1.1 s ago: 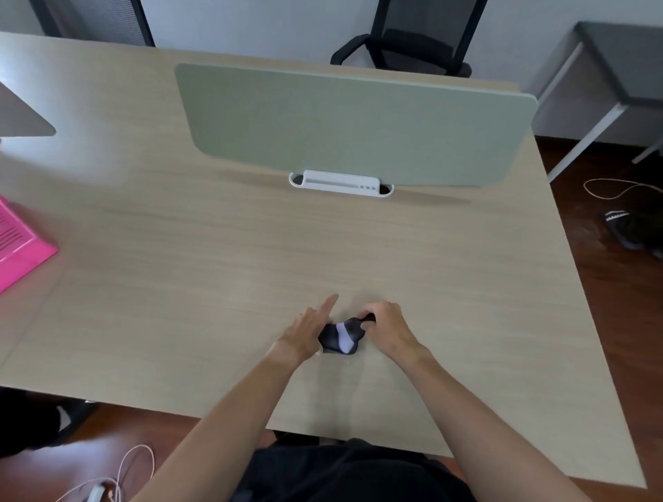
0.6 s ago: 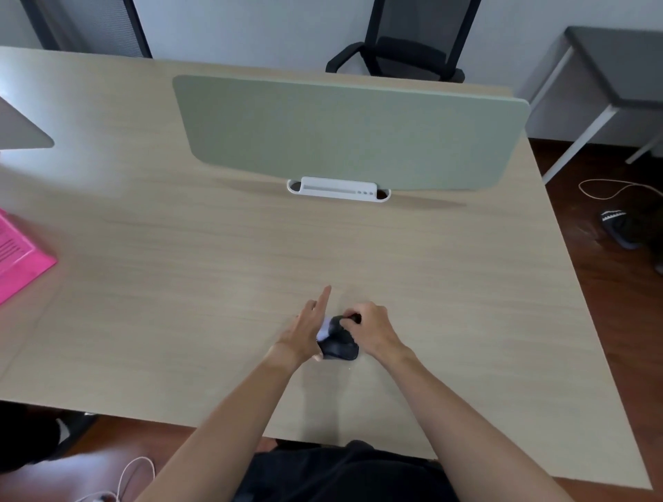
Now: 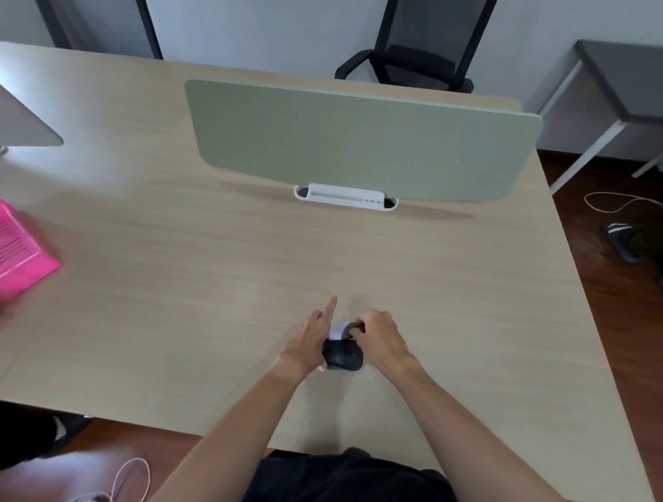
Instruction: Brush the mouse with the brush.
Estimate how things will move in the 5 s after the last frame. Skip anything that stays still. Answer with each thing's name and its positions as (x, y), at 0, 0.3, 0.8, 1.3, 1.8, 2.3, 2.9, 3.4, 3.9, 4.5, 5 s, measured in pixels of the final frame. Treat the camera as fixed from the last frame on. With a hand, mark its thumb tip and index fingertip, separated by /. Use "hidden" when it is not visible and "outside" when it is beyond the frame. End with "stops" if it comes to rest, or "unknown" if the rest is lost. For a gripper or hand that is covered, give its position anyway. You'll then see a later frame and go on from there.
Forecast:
black computer mouse: (342, 354) (340, 350) (337, 337) (339, 339) (341, 340) (337, 338) (334, 353) (336, 344) stops
black brush with pale bristles: (349, 330) (368, 337) (353, 345) (348, 363) (351, 354) (347, 358) (343, 353) (347, 354) (344, 355) (354, 352) (355, 337)
left hand: (322, 361)/(331, 299) (321, 364)/(332, 327) (317, 360)/(327, 324) (311, 363)/(325, 326) (324, 358)/(346, 328) (319, 352)/(345, 329) (320, 352)/(328, 335) (320, 356)/(319, 340) (319, 356)/(317, 348) stops
right hand: (359, 330)/(360, 339) (378, 339)/(376, 341) (369, 348)/(361, 343) (368, 360)/(350, 356) (371, 355)/(359, 354) (367, 363)/(360, 364) (354, 353)/(352, 356) (359, 359)/(359, 362) (361, 362)/(356, 358) (371, 358)/(363, 354) (371, 344)/(364, 338)

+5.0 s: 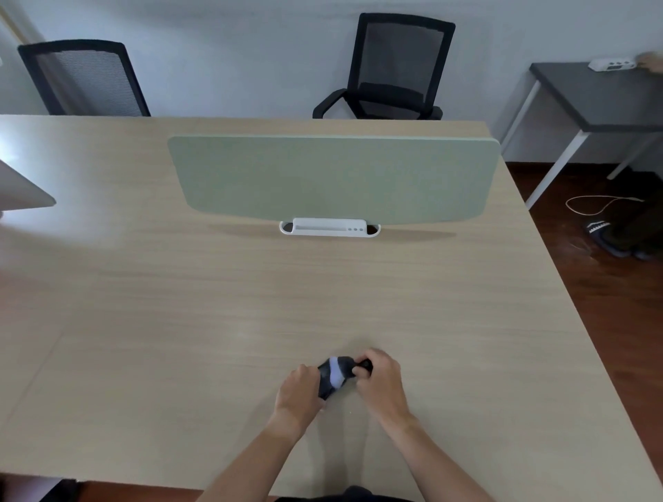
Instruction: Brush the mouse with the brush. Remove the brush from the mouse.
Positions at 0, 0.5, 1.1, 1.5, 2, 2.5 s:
black computer mouse: (328, 378) (328, 380) (325, 390) (328, 384) (333, 390) (332, 382)
black brush with pale bristles: (347, 367) (350, 367) (364, 371) (346, 379) (355, 357) (357, 355)
left hand: (315, 402)/(310, 387) (312, 401)/(308, 382) (298, 397)/(323, 354) (345, 398)/(312, 354) (324, 415)/(316, 350) (337, 406)/(316, 361)
right hand: (363, 373)/(356, 367) (367, 372)/(360, 368) (378, 373)/(371, 372) (361, 380)/(356, 380) (368, 359)/(361, 358) (368, 356)/(364, 357)

